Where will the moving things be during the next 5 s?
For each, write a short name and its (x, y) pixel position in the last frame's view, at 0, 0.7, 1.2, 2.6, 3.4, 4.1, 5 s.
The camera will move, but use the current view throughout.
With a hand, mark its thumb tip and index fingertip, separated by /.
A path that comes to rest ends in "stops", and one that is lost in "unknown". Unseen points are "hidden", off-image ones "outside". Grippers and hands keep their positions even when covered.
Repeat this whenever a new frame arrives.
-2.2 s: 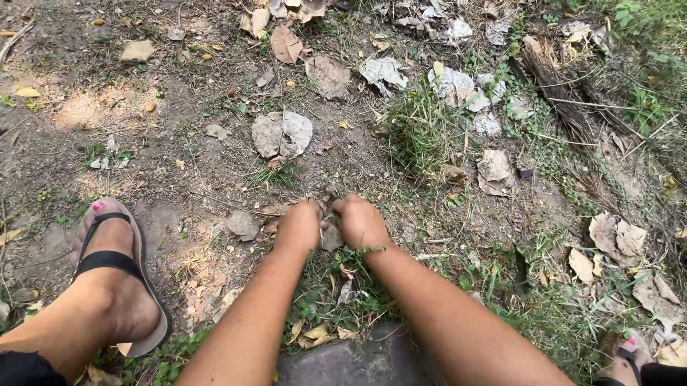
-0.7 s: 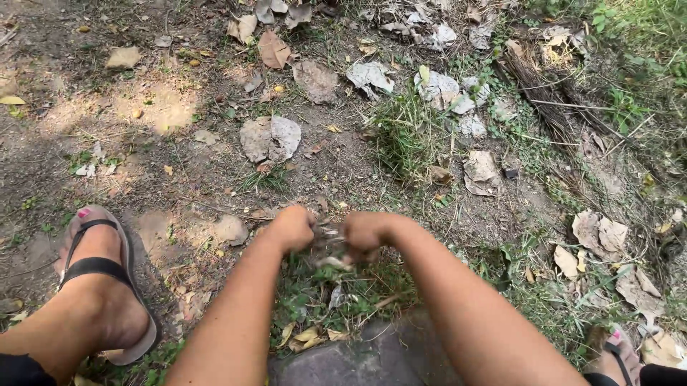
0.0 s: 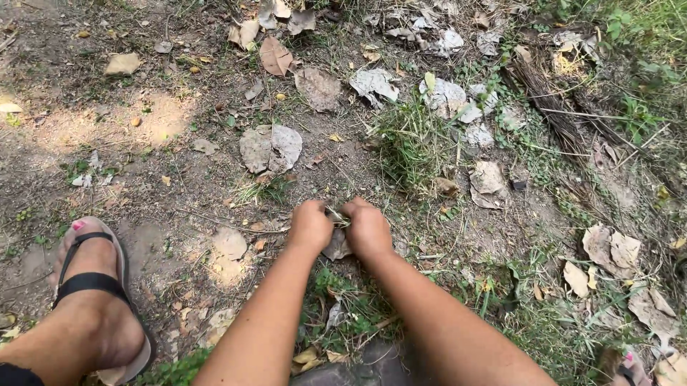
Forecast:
round brown dry leaf: (337, 244) (353, 244) hidden (387, 174) stops
small crumpled grey-white leaf: (335, 314) (335, 314) hidden hidden (321, 284) (383, 195) (383, 195)
handful of grass and dry stems: (337, 217) (371, 202) (410, 168) hidden hidden hidden hidden
tuft of green weeds: hidden hidden hidden (369, 279) (369, 279) (337, 289) (387, 224)
left hand: (328, 216)/(327, 208) (357, 205)/(349, 205) (403, 169)/(397, 177) (357, 235)/(358, 230) (313, 265)/(315, 262) (313, 278)/(320, 278) (378, 232)/(380, 228)
right hand: (354, 222)/(340, 210) (366, 216)/(365, 213) (407, 179)/(403, 170) (385, 263)/(378, 251) (337, 272)/(335, 264) (343, 289)/(340, 282) (401, 235)/(408, 229)

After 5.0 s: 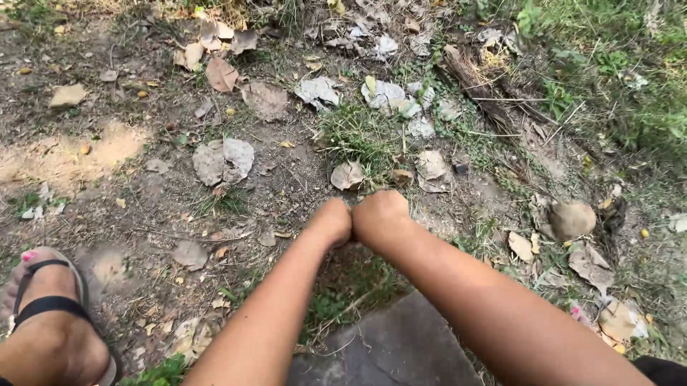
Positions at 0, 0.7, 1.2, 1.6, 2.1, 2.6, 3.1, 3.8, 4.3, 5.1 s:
tuft of green weeds: (352, 223) (343, 164) (341, 145) hidden hidden hidden hidden hidden hidden hidden
bunch of grass and leafy weeds: hidden hidden hidden (298, 275) (291, 270) (289, 281) (300, 235) (293, 251) (271, 242) (260, 278)
left hand: (345, 232)/(348, 228) (330, 192)/(329, 174) (285, 263)/(284, 251) (293, 270)/(287, 265) (280, 286)/(291, 268) (278, 277)/(282, 271) (288, 234)/(293, 233) (288, 257)/(281, 252) (258, 243)/(257, 239) (243, 280)/(249, 272)
right hand: (364, 231)/(371, 224) (354, 169)/(354, 162) (339, 173)/(338, 165) (308, 282)/(292, 274) (299, 281)/(292, 274) (295, 279)/(293, 274) (299, 234)/(298, 229) (285, 245)/(286, 252) (265, 250)/(259, 249) (280, 272)/(264, 266)

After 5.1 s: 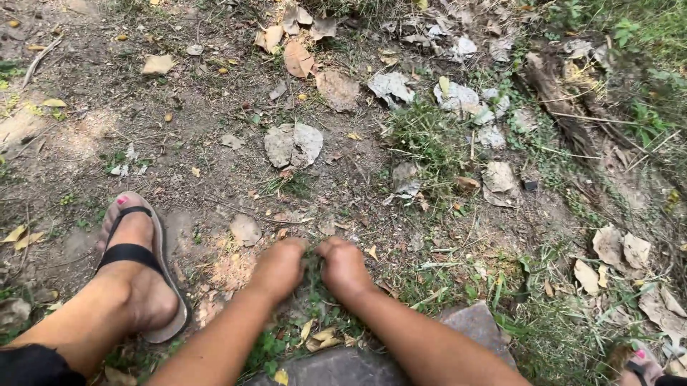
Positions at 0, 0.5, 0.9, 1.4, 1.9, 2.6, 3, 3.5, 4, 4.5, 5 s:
bunch of grass and leafy weeds: (311, 263) (310, 251) (307, 257) (296, 269) (336, 236) (313, 273) (325, 259) (353, 285) (351, 279) (403, 227) (414, 252)
left hand: (295, 262)/(301, 255) (306, 241)/(309, 247) (313, 274)/(315, 252) (301, 275)/(302, 257) (333, 254)/(338, 239) (301, 287)/(305, 270) (306, 277)/(312, 269) (338, 314)/(342, 293) (346, 282)/(340, 279) (357, 273)/(356, 255) (412, 267)/(422, 264)
right hand: (331, 261)/(316, 252) (324, 252)/(313, 248) (314, 254)/(307, 253) (304, 267)/(307, 261) (337, 254)/(335, 248) (324, 275)/(315, 267) (346, 263)/(338, 257) (375, 301)/(354, 295) (357, 283)/(350, 273) (406, 212)/(400, 211) (418, 238)/(417, 249)

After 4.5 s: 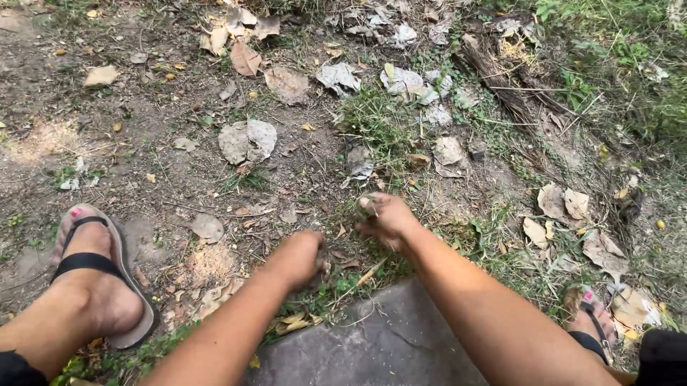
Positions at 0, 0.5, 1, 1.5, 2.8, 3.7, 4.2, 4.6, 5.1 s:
bunch of grass and leafy weeds: (363, 214) (377, 237) (367, 231) (364, 245) (360, 261) (396, 205) (369, 203) (365, 194) (344, 143)
left hand: (323, 265)/(320, 248) (376, 251)/(385, 248) (358, 232)/(356, 233) (348, 251)/(349, 244) (339, 258)/(337, 257) (369, 222)/(355, 222) (386, 193)/(381, 200) (348, 182)/(349, 178) (377, 160)/(364, 129)
right hand: (364, 199)/(358, 199) (380, 223)/(379, 234) (385, 235)/(371, 231) (374, 245)/(372, 246) (375, 272)/(363, 271) (388, 192)/(388, 196) (370, 211)/(363, 190) (394, 200)/(380, 191) (381, 214)/(376, 210)

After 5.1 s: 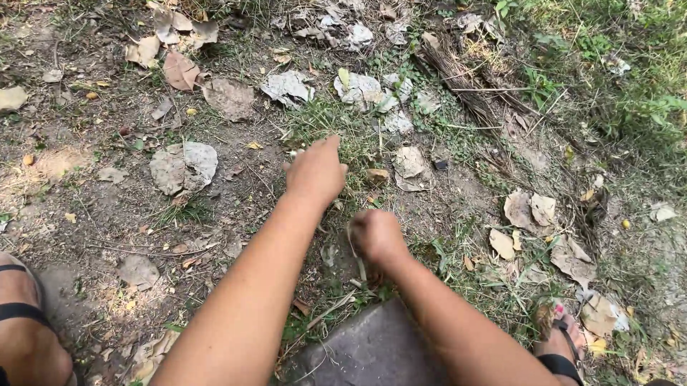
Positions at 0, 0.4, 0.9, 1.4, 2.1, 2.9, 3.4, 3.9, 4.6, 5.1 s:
clump of broad-leaved weeds: hidden hidden (335, 249) (352, 262) (334, 180) (343, 183) stops
left hand: (349, 173)/(333, 138) (319, 221)/(317, 165) (326, 265)/(319, 254) (359, 278)/(348, 276) (322, 185)/(325, 166) (322, 238)/(316, 253) (365, 272)/(369, 257) (356, 309)/(378, 296) (368, 270)/(361, 270) (353, 257)/(348, 257)
right hand: (357, 229)/(352, 224) (340, 259)/(334, 245) (332, 254)/(333, 253) (356, 246)/(354, 252) (344, 181)/(342, 157) (328, 271)/(334, 267) (401, 260)/(393, 265) (405, 292)/(384, 291) (376, 264)/(378, 274) (377, 266)/(374, 263)

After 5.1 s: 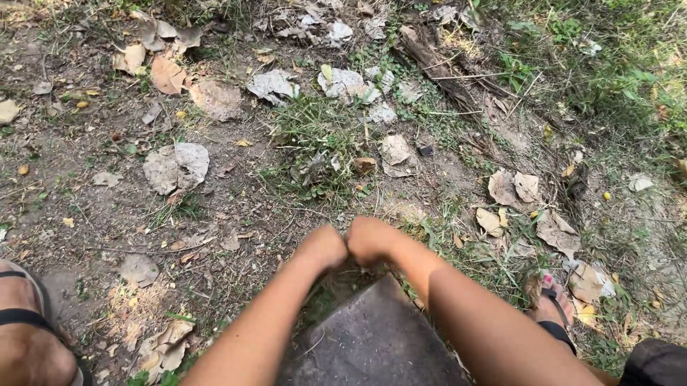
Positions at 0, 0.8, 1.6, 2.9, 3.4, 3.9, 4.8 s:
thin pale twig: hidden (282, 337) (314, 339) stops
tuft of long green grass: hidden (303, 306) (313, 294) (320, 282) (315, 282) (322, 198) (305, 178)
left hand: (340, 246)/(335, 247) (270, 319)/(284, 294) (295, 294)/(299, 293) (309, 304)/(304, 286) (295, 280)/(306, 275) (315, 184)/(319, 187) (282, 211)/(289, 199)
right hand: (362, 251)/(360, 250) (324, 301)/(311, 291) (325, 280)/(311, 280) (342, 282)/(337, 271) (332, 270)/(322, 266) (338, 185)/(323, 179) (334, 200)/(315, 189)

